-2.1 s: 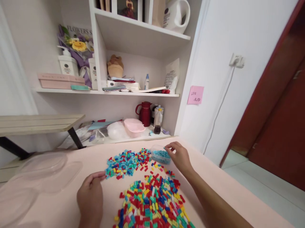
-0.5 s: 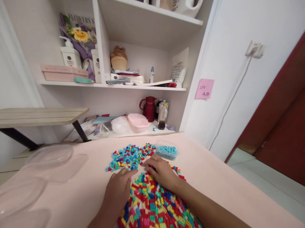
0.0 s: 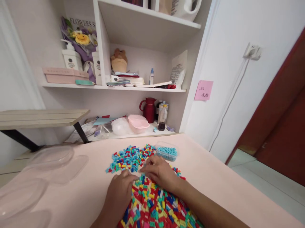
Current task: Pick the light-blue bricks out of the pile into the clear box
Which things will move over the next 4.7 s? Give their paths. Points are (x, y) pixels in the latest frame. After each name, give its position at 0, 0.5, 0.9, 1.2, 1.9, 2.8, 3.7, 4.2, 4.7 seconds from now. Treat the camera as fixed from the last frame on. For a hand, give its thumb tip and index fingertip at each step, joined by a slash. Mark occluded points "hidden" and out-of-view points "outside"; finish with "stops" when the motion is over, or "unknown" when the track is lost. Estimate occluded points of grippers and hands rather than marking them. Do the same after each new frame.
right hand: (148, 172)/(141, 172) (149, 169)/(148, 167) (148, 169)/(145, 164) (148, 169)/(145, 167) (158, 153)/(156, 151) (167, 146)/(161, 149) (149, 170)/(146, 172) (157, 156)/(154, 157) (172, 145)/(168, 143)

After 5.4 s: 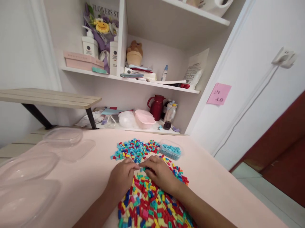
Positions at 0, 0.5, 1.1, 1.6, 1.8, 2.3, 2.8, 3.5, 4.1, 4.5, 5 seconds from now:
light-blue brick: hidden (142, 170) (146, 163) hidden hidden hidden hidden hidden hidden hidden hidden
left hand: (131, 168)/(140, 171) (120, 161)/(128, 158) (108, 158)/(114, 151) (111, 157)/(117, 154) (111, 157)/(117, 153) (124, 160)/(134, 155) (126, 164)/(138, 160) stops
right hand: (147, 170)/(139, 167) (144, 171)/(139, 170) (151, 161)/(147, 162) (179, 142)/(177, 138) (174, 145)/(169, 142) (148, 157)/(140, 156) (147, 159)/(141, 159) (148, 161)/(142, 158) (146, 161)/(143, 160) (148, 157)/(148, 157) (170, 144)/(167, 142)

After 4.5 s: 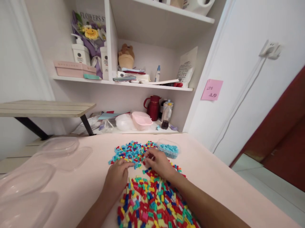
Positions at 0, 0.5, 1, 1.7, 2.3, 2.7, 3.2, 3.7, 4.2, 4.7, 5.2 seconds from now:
left hand: (125, 168)/(135, 164) (124, 168)/(135, 165) (125, 168)/(135, 165) (125, 168)/(135, 166) (125, 168)/(134, 167) (125, 168)/(135, 167) (125, 169)/(135, 167) (124, 168)/(133, 167) (124, 167)/(132, 166) (122, 165)/(129, 164) (122, 163)/(128, 162)
right hand: (147, 159)/(146, 159) (167, 144)/(164, 142) (147, 160)/(141, 157) (143, 167)/(141, 168) (141, 170)/(137, 167) (143, 169)/(139, 164) (146, 168)/(140, 166) (148, 163)/(145, 164) (144, 167)/(141, 167) (147, 162)/(145, 162) (171, 142)/(169, 140)

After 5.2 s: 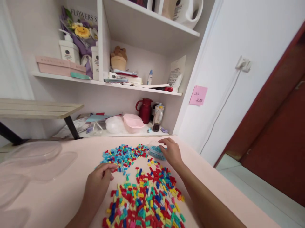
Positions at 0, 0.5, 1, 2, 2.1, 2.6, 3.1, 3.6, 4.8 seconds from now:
light-blue brick: hidden hidden (128, 177) (129, 175) (129, 173) (159, 141) hidden hidden hidden
left hand: (109, 169)/(116, 168) (110, 172)/(117, 170) (111, 176)/(121, 174) (115, 177)/(125, 177) (111, 173)/(120, 172) (86, 172)/(94, 166) (107, 173)/(116, 172) (109, 172)/(119, 169) (110, 173)/(120, 170)
right hand: (161, 145)/(158, 144) (135, 169)/(129, 168) (131, 176)/(128, 175) (132, 172)/(128, 174) (133, 170)/(130, 173) (161, 143)/(160, 142) (138, 165)/(130, 163) (132, 173)/(126, 171) (133, 172)/(128, 169)

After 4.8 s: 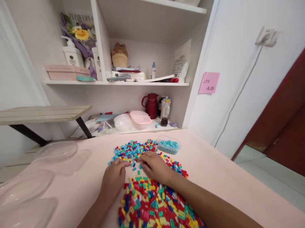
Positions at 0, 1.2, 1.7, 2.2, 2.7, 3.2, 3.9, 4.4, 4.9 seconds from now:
light-blue brick: hidden hidden hidden hidden (139, 169) (142, 162) hidden hidden hidden
left hand: (122, 167)/(131, 165) (124, 170)/(134, 167) (126, 171)/(135, 168) (127, 171)/(137, 167) (126, 173)/(137, 172) (127, 172)/(137, 172) (127, 172)/(137, 173) (126, 173)/(135, 177) (126, 171)/(134, 177)
right hand: (144, 166)/(138, 163) (141, 170)/(139, 170) (141, 169)/(137, 168) (143, 166)/(138, 164) (142, 168)/(137, 169) (146, 162)/(142, 161) (146, 160)/(141, 161) (139, 176)/(135, 172) (139, 176)/(138, 173)

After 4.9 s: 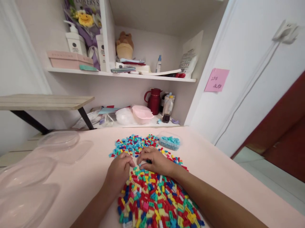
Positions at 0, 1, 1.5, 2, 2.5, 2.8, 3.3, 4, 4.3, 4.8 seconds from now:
left hand: (127, 163)/(134, 169) (117, 156)/(123, 156) (108, 156)/(113, 153) (124, 158)/(132, 154) (124, 159)/(133, 156) (125, 160)/(134, 155) (125, 161)/(136, 157) (126, 161)/(136, 159) (126, 163)/(137, 160) (127, 162)/(137, 162)
right hand: (140, 169)/(139, 165) (145, 157)/(145, 157) (174, 132)/(171, 127) (146, 154)/(140, 152) (146, 157)/(137, 155) (147, 159)/(138, 158) (145, 158)/(136, 156) (147, 160)/(142, 164) (145, 155)/(137, 154) (145, 158)/(141, 157)

